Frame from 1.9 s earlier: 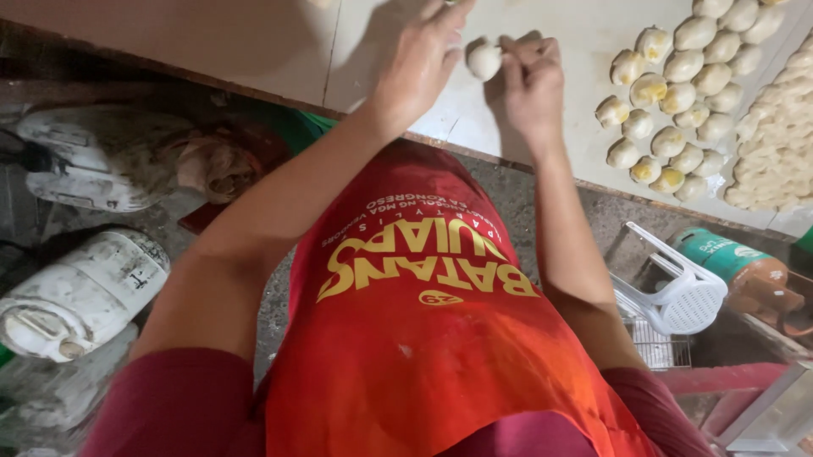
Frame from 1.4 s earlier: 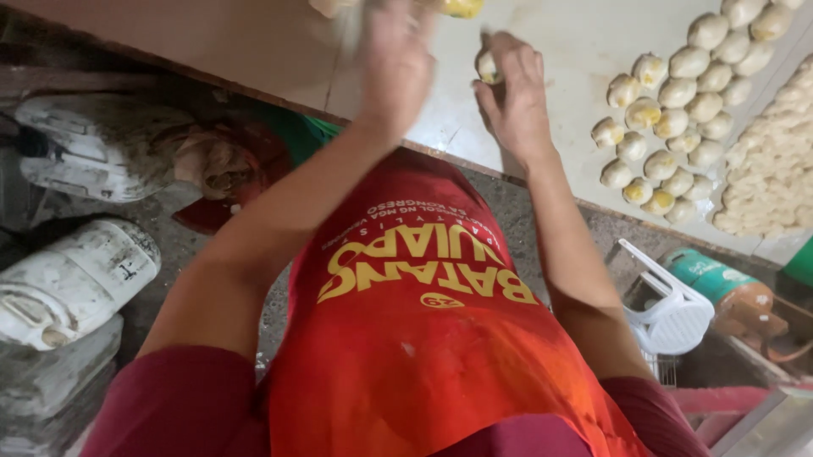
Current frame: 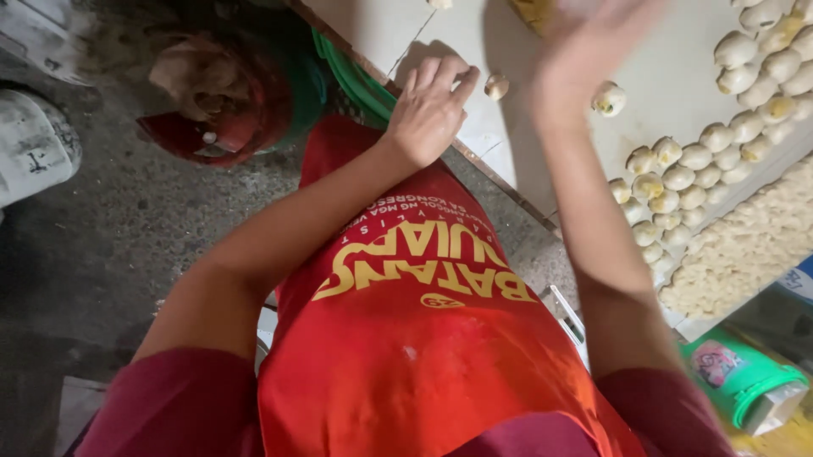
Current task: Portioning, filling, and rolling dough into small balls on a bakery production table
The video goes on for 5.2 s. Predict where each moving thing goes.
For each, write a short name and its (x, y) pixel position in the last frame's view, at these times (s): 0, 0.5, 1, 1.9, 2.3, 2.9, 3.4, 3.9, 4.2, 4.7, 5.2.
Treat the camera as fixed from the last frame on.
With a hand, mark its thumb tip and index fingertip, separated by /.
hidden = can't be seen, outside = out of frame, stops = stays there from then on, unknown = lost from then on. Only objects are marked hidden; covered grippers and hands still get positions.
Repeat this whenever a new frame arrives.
small lump of yellow filling: (531, 13) (531, 13) (532, 10) (534, 5) (552, 11) outside outside stops
yellow filling ball: hidden hidden hidden hidden hidden hidden (587, 34) (611, 101) (585, 89) (541, 106) (515, 88)
left hand: (456, 107)/(476, 72) (470, 160)/(485, 78) (490, 169)/(489, 76) (506, 94)/(514, 18) unknown
right hand: outside (550, 0)/outside (524, 36)/outside (550, 22)/(556, 8) (554, 36)/(587, 1) (559, 15)/outside (579, 41)/(609, 9) (747, 66)/(742, 9) (678, 74)/(657, 23) (531, 116)/(554, 86) (536, 90)/(537, 96)

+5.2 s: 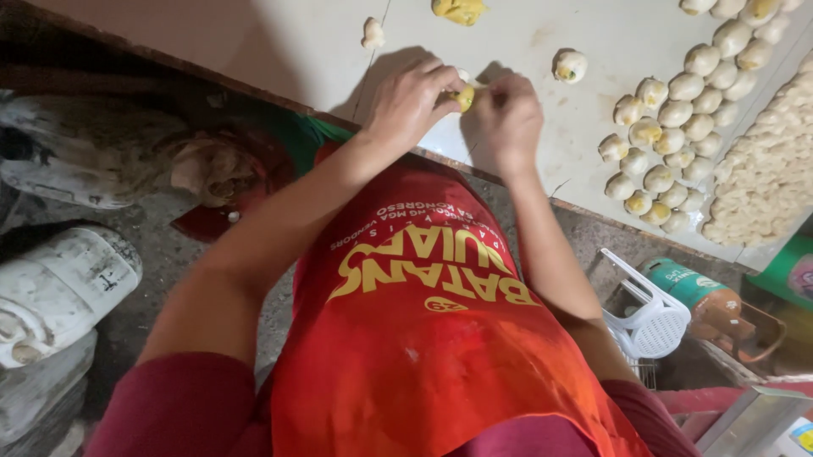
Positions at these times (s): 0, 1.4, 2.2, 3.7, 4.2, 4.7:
small white dough piece: (462, 91) (480, 83) (513, 41) (560, 97) stops
yellow filling ball: (465, 96) (483, 85) hidden hidden hidden hidden
left hand: (459, 104)/(457, 88) (447, 80)/(478, 53) (510, 32)/(526, 10) (384, 99)/(370, 40) (404, 118)/(378, 59) (451, 150)/(431, 66)
right hand: (486, 90)/(489, 95) (493, 97)/(504, 67) (510, 50)/(542, 33) (372, 50)/outside unknown

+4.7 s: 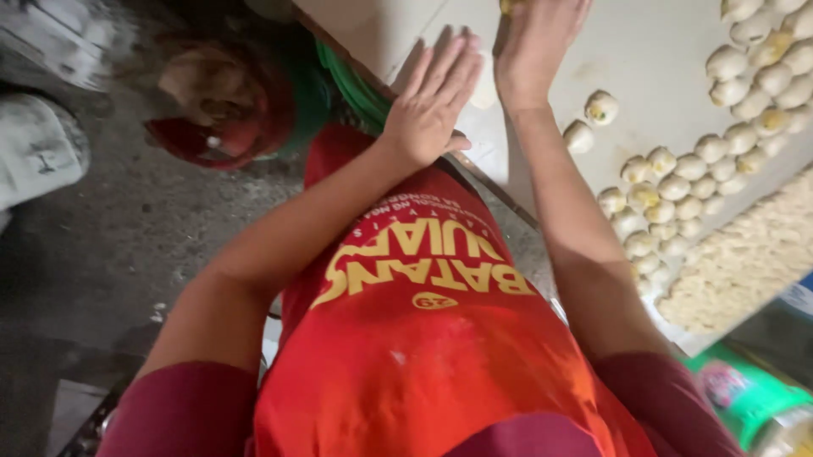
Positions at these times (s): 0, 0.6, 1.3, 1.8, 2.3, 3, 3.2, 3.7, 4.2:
small white dough piece: (484, 89) (484, 89) (484, 89) (496, 84) (509, 79) (492, 65) (501, 72) (524, 90) (548, 88)
yellow filling ball: hidden hidden (599, 56) (538, 65) (493, 71) (483, 67) (486, 74) (510, 97) (527, 96)
left hand: (472, 149)/(485, 58) (479, 132)/(492, 58) outside (539, 25)/(552, 42) (475, 79)/(495, 53) (476, 64)/(513, 63) (475, 86)/(496, 79) (506, 99)/(507, 87) (502, 88)/(518, 74)
right hand: (527, 6)/outside (516, 14)/outside (686, 47)/outside (571, 92)/(628, 31) (538, 89)/(539, 68) (493, 106)/(498, 97) (467, 130)/(482, 98) (495, 114)/(530, 92) (524, 109)/(567, 81)

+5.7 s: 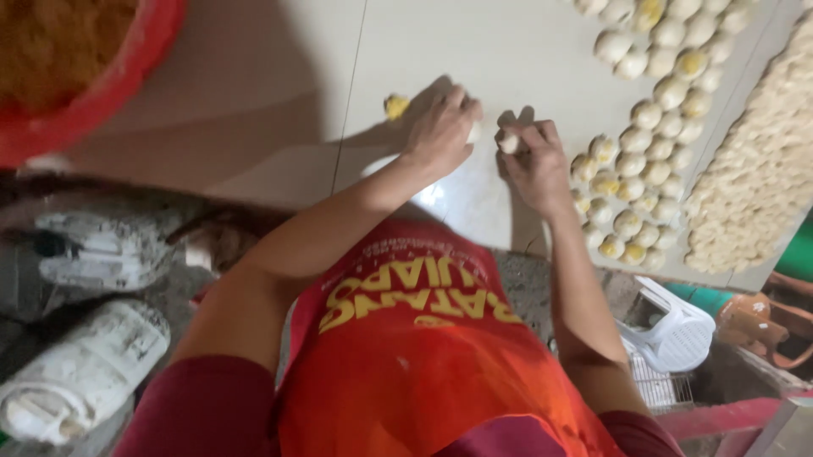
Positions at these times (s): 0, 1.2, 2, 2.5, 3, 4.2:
large mass of yellow filling: hidden hidden hidden hidden outside (404, 25)
left hand: (464, 134)/(475, 113) (372, 80)/(374, 45) outside outside outside unknown
right hand: (510, 151)/(506, 126) (485, 157)/(501, 116) outside (34, 55)/(3, 51) outside (400, 50)/outside

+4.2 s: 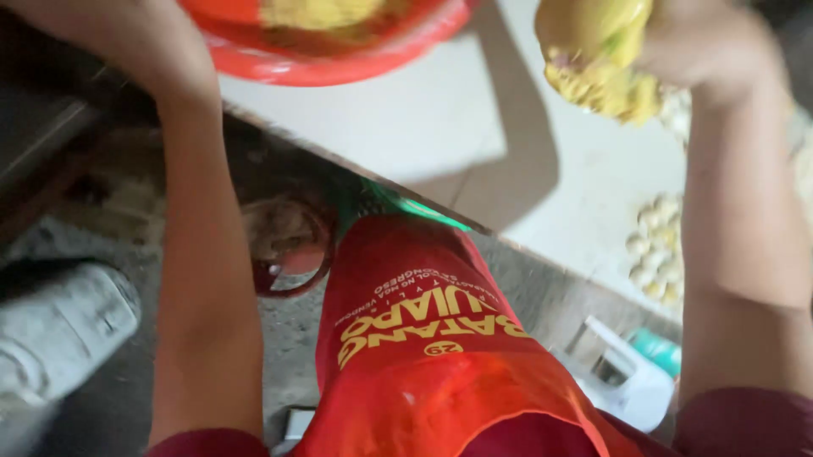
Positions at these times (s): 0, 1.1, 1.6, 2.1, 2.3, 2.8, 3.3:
large mass of yellow filling: (597, 53) (567, 116) (566, 121) (585, 94) (555, 129) (547, 134) (540, 139)
right hand: (588, 73)/(588, 14) (553, 159)/(587, 123) (578, 124)/(598, 97) unknown

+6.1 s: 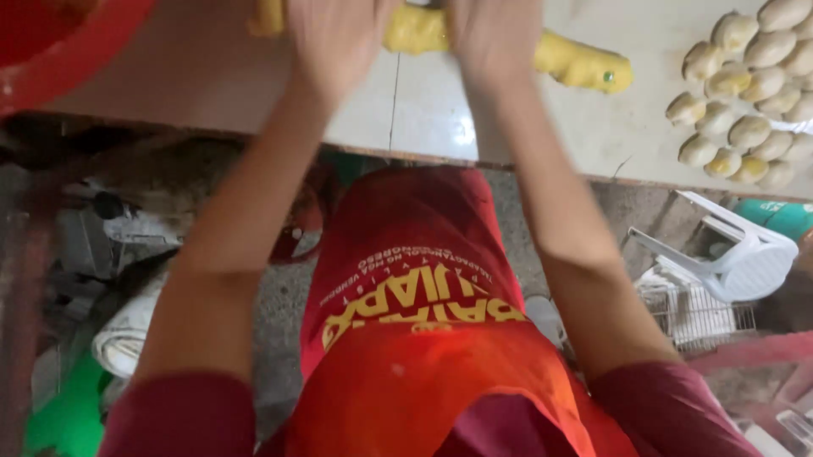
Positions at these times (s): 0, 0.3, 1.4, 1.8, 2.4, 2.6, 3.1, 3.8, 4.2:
large mass of yellow filling: (432, 30) (430, 88) (437, 29) (446, 22) outside outside stops
left hand: (389, 20)/(377, 3) (378, 93)/(364, 44) (449, 66)/(443, 15) unknown
right hand: (438, 27)/outside (426, 92)/(440, 39) unknown

